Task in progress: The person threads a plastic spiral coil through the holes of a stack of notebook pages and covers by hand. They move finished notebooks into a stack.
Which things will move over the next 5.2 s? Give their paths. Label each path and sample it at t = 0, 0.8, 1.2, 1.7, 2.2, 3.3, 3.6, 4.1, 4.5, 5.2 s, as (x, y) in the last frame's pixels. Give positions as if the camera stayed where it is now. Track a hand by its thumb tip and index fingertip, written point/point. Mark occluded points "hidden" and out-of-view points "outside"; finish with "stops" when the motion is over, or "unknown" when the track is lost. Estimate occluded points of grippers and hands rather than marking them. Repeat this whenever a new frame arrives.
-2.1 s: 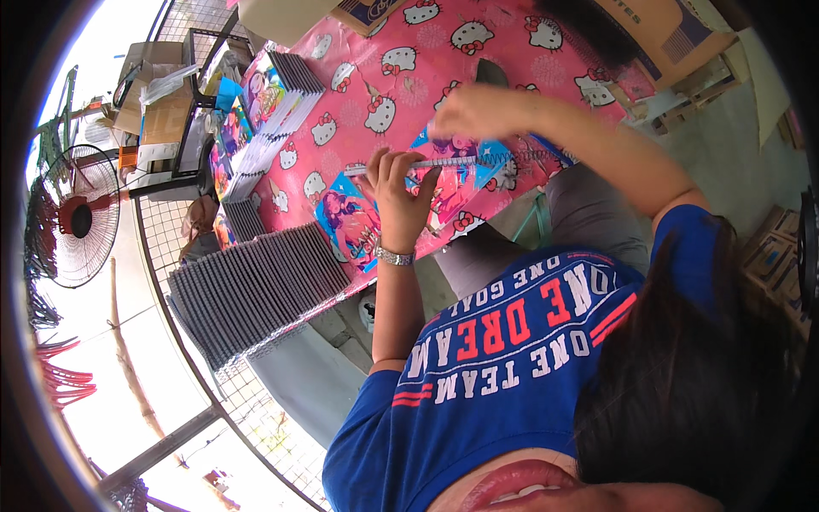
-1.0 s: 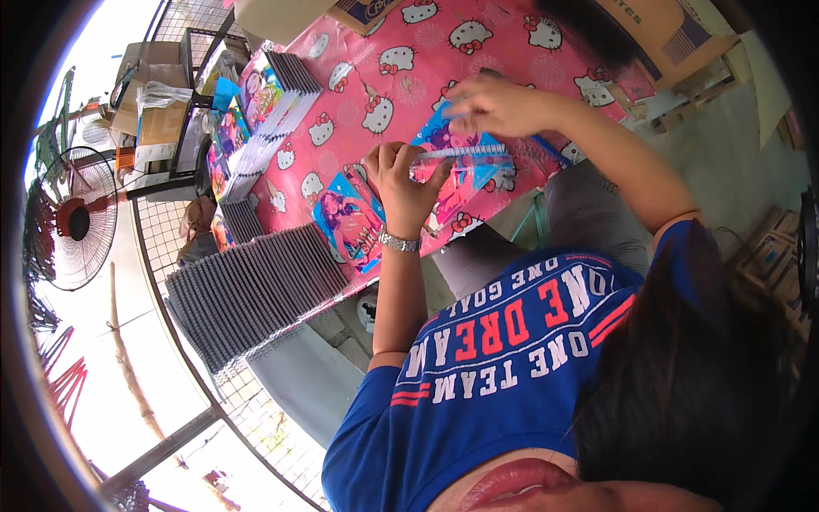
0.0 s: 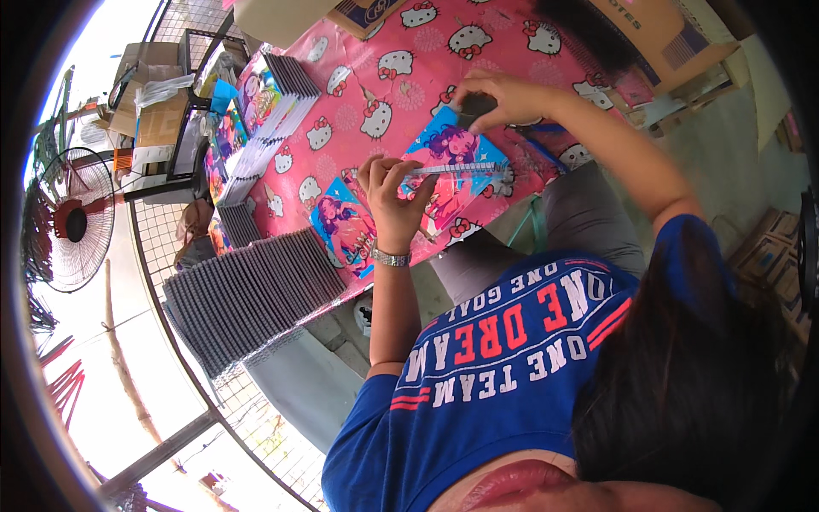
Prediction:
blue and pink illustrated notebook: (442, 173) (443, 159) (437, 165) (443, 168) (449, 171) (452, 167) (455, 161) (438, 186) (456, 169) (471, 178)
dark green rubber pad: (477, 106) (502, 90) (502, 90) (500, 97) (462, 154) (439, 131) (462, 71) (462, 71) (450, 70) (455, 157)
black spiral coil: (502, 168) (459, 151) (488, 156) (522, 163) (507, 172) (512, 160) (513, 146) (507, 153) (502, 159) (522, 175)
left hand: (432, 178)/(419, 163) (437, 164)/(421, 153) (434, 169)/(419, 157) (437, 174)/(421, 160) (447, 178)/(430, 165) (418, 167)/(402, 156) (419, 165)/(405, 157) (414, 171)/(401, 163) (426, 174)/(406, 161) (438, 184)/(421, 171)
right hand: (480, 127)/(467, 113) (464, 160)/(465, 138) (457, 159)/(457, 153) (514, 109)/(493, 90) (477, 154)/(456, 150) (446, 125)/(419, 136) (440, 143)/(440, 122) (422, 170)/(427, 152) (445, 69)/(451, 56) (461, 160)/(445, 157)

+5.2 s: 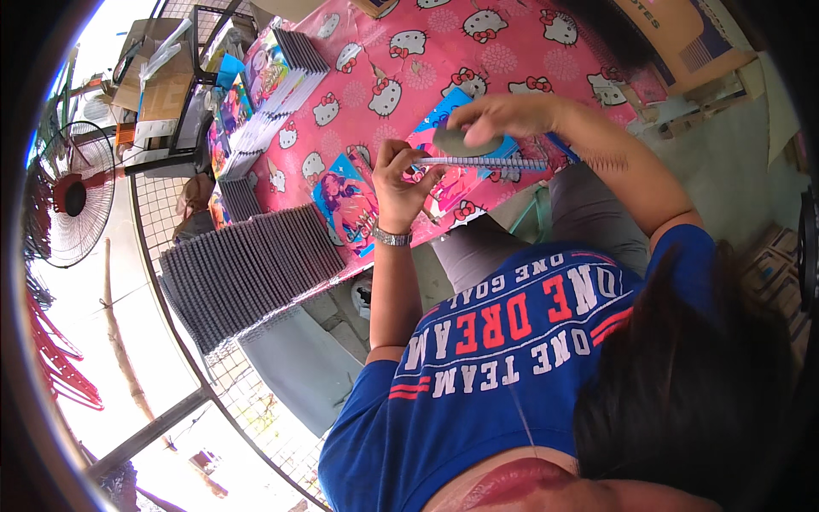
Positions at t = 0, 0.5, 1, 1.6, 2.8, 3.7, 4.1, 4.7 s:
blue and pink illustrated notebook: (476, 164) (477, 168) (474, 161) (460, 146) (474, 127) (465, 107) (455, 106) (463, 111)
dark green rubber pad: (462, 140) (437, 141) (445, 131) (542, 41) stops
blue-handled pliers: (559, 146) (559, 146) (559, 146) (559, 146) (559, 146) (559, 146) (547, 133) (471, 177)
black spiral coil: (529, 163) (512, 171) (503, 165) hidden hidden (444, 92) (431, 87) (441, 95)
left hand: (443, 168)/(426, 154) (444, 174)/(426, 156) (439, 164)/(423, 146) (429, 144)/(414, 140) (428, 145)/(413, 152) (416, 145)/(403, 142) (409, 142)/(399, 141) (421, 151)/(409, 145)
right hand: (467, 144)/(451, 141) (448, 142)/(437, 143) (448, 126)/(431, 133) (448, 138)/(444, 122) (431, 143)/(430, 135) (510, 75)/(503, 57) (546, 140)/(547, 109) (486, 193)/(472, 154)

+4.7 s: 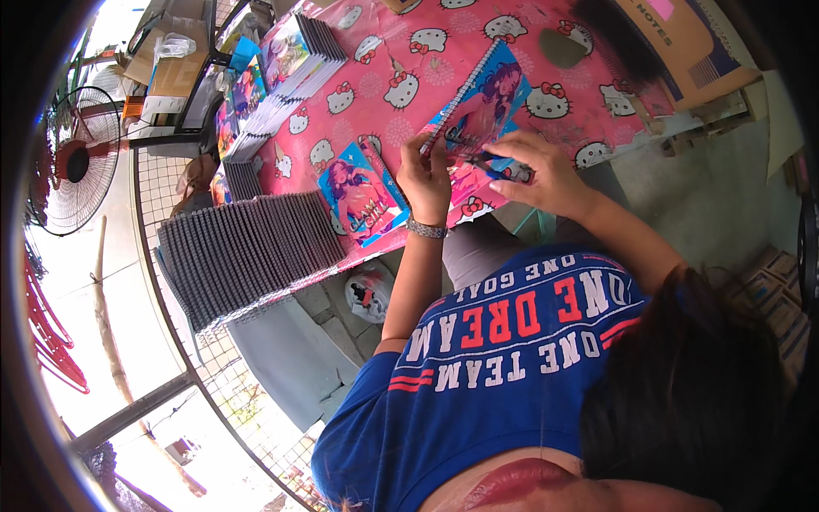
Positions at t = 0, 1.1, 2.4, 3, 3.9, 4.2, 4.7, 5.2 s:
blue and pink illustrated notebook: (484, 106) (364, 196) (375, 183) stops
blue and pink illustrated notebook: (470, 177) (470, 177) (470, 130) (448, 126) (451, 149) (445, 141) (455, 144) (453, 140)
dark green rubber pad: (562, 49) (562, 49) (562, 49) (562, 49) (537, 70) (540, 77) (500, 139) (495, 132)
blue-handled pliers: (493, 165) (573, 135) (600, 121) stops
black spiral coil: (462, 90) (354, 178) hidden hidden hidden hidden hidden hidden
black spiral coil: hidden hidden (541, 120) (520, 119) (527, 158) (517, 183) (520, 180) (524, 169)
left hand: (438, 142)/(426, 135) (321, 164)/(326, 154) (452, 139)/(451, 126) (484, 131)/(485, 112) (464, 162)/(448, 144) (471, 169)/(460, 148) (477, 175)/(469, 155) (440, 155)/(434, 137)
right hand: (500, 187)/(490, 148) (573, 148)/(567, 124) (525, 112)/(508, 103) (514, 123)/(502, 97) (530, 85)/(535, 60) (534, 103)/(527, 72) (503, 174)/(479, 144) (517, 134)/(466, 133)

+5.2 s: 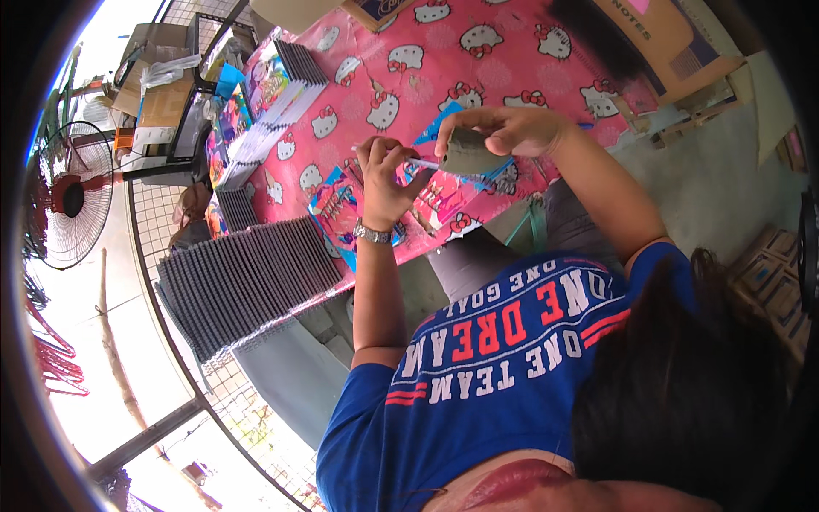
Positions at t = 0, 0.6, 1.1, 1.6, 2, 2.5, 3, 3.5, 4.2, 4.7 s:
blue and pink illustrated notebook: (429, 165) (450, 163) (456, 155) (468, 161) (471, 162) (436, 127) (442, 125) (438, 124) (351, 214) (353, 218)
blue and pink illustrated notebook: (447, 183) (447, 183) (447, 183) (447, 183) (447, 183) (447, 183) (447, 183) (447, 183) (447, 183) (456, 146)
dark green rubber pad: (471, 152) (479, 135) (455, 136) (445, 133) (441, 128) (499, 81) stops
blue-handled pliers: (580, 127) (580, 127) (580, 127) (580, 127) (580, 127) (580, 127) (421, 185) (414, 178) (559, 130) (559, 130)
black spiral coil: (503, 186) (518, 180) (513, 164) (483, 167) (474, 163) (427, 109) (430, 106) (421, 112) hidden hidden
black spiral coil: hidden hidden hidden hidden hidden hidden hidden hidden (591, 47) (557, 76)
left hand: (424, 174)/(416, 157) (446, 171)/(439, 151) (424, 160)/(409, 144) (437, 164)/(423, 144) (438, 159)/(419, 140) (392, 148)/(388, 141) (398, 155)/(394, 149) (390, 166)/(388, 156) (382, 174)/(376, 169) (414, 139)/(411, 125)
right hand: (492, 153)/(444, 154) (489, 170)/(451, 154) (463, 158)/(434, 143) (453, 157)/(436, 137) (445, 156)/(428, 135) (534, 123)/(533, 87) (441, 195)/(429, 157) (418, 192)/(415, 170) (574, 40)/(578, 33) (522, 70)/(502, 56)

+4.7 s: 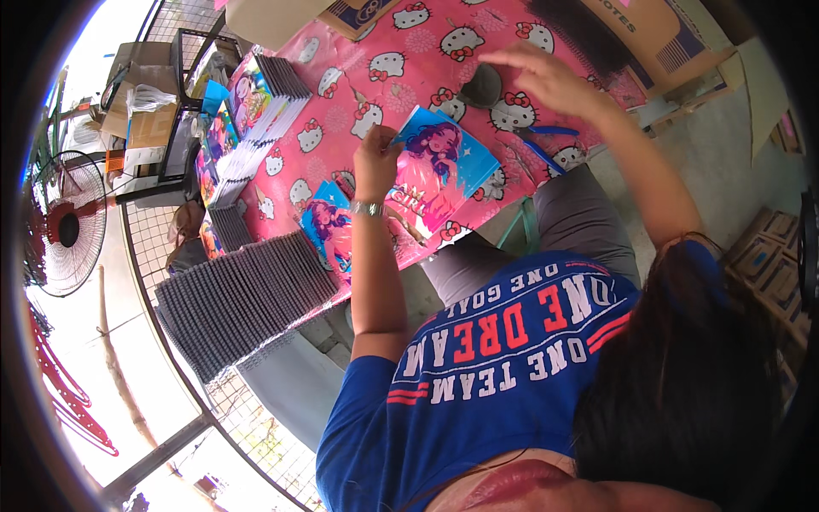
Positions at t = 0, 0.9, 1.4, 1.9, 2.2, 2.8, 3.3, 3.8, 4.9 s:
blue and pink illustrated notebook: (436, 163) (391, 202) (383, 202) (393, 196) (410, 187) stops
dark green rubber pad: (481, 87) (481, 87) (481, 87) (459, 117) (480, 163) (483, 163) (472, 168) (460, 146) (518, 106)
black spiral coil: (544, 77) (475, 164) (479, 164) (501, 184) (504, 188) (499, 185) (495, 186) (495, 182) hidden
left hand: (401, 146)/(398, 132) (433, 176)/(434, 162) (456, 177)/(453, 159) (434, 191)/(420, 178) (457, 191)/(447, 177) (451, 188)/(438, 168) (456, 184)/(440, 168) (454, 180)/(426, 154) (428, 168)/(413, 156)
right hand: (508, 72)/(486, 59) (489, 148)/(463, 152) (475, 171)/(467, 149) (460, 141)/(444, 117) (506, 165)/(463, 169) (514, 170)/(479, 161) (496, 179)/(462, 163) (474, 162)/(441, 150) (452, 164)/(452, 141)

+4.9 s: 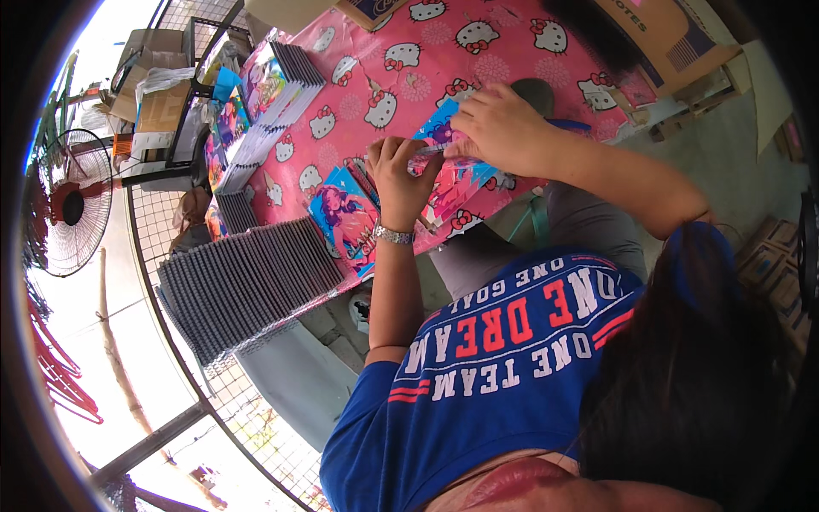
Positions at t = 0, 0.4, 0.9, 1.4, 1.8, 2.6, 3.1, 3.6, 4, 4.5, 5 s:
blue and pink illustrated notebook: (438, 154) (438, 157) (443, 156) (446, 165) (452, 167) (454, 167) (458, 171) (460, 154) (459, 146) (463, 135) (467, 119)
dark green rubber pad: (531, 97) (531, 97) (531, 97) (531, 72) (518, 87) (453, 147) (432, 139) (523, 87) stops
black spiral coil: hidden hidden (543, 143) (515, 144) (515, 163) (510, 175) (479, 174) (471, 142) (412, 150) (441, 112) (471, 75)
left hand: (440, 158)/(425, 146) (440, 161)/(424, 151) (444, 162)/(430, 149) (412, 175)/(398, 161) (430, 170)/(408, 157) (434, 170)/(416, 153) (431, 171)/(414, 152) (421, 157)/(407, 150) (420, 155)/(405, 153) (419, 155)/(408, 152) (419, 149)/(396, 144)
right hand: (465, 154)/(464, 131) (466, 164)/(463, 143) (454, 155)/(462, 143) (533, 78)/(541, 60) (517, 108)/(505, 82) (467, 162)/(438, 145) (450, 157)/(428, 143) (435, 137)/(436, 120) (445, 154)/(442, 137) (441, 161)/(445, 141) (443, 161)/(441, 144)

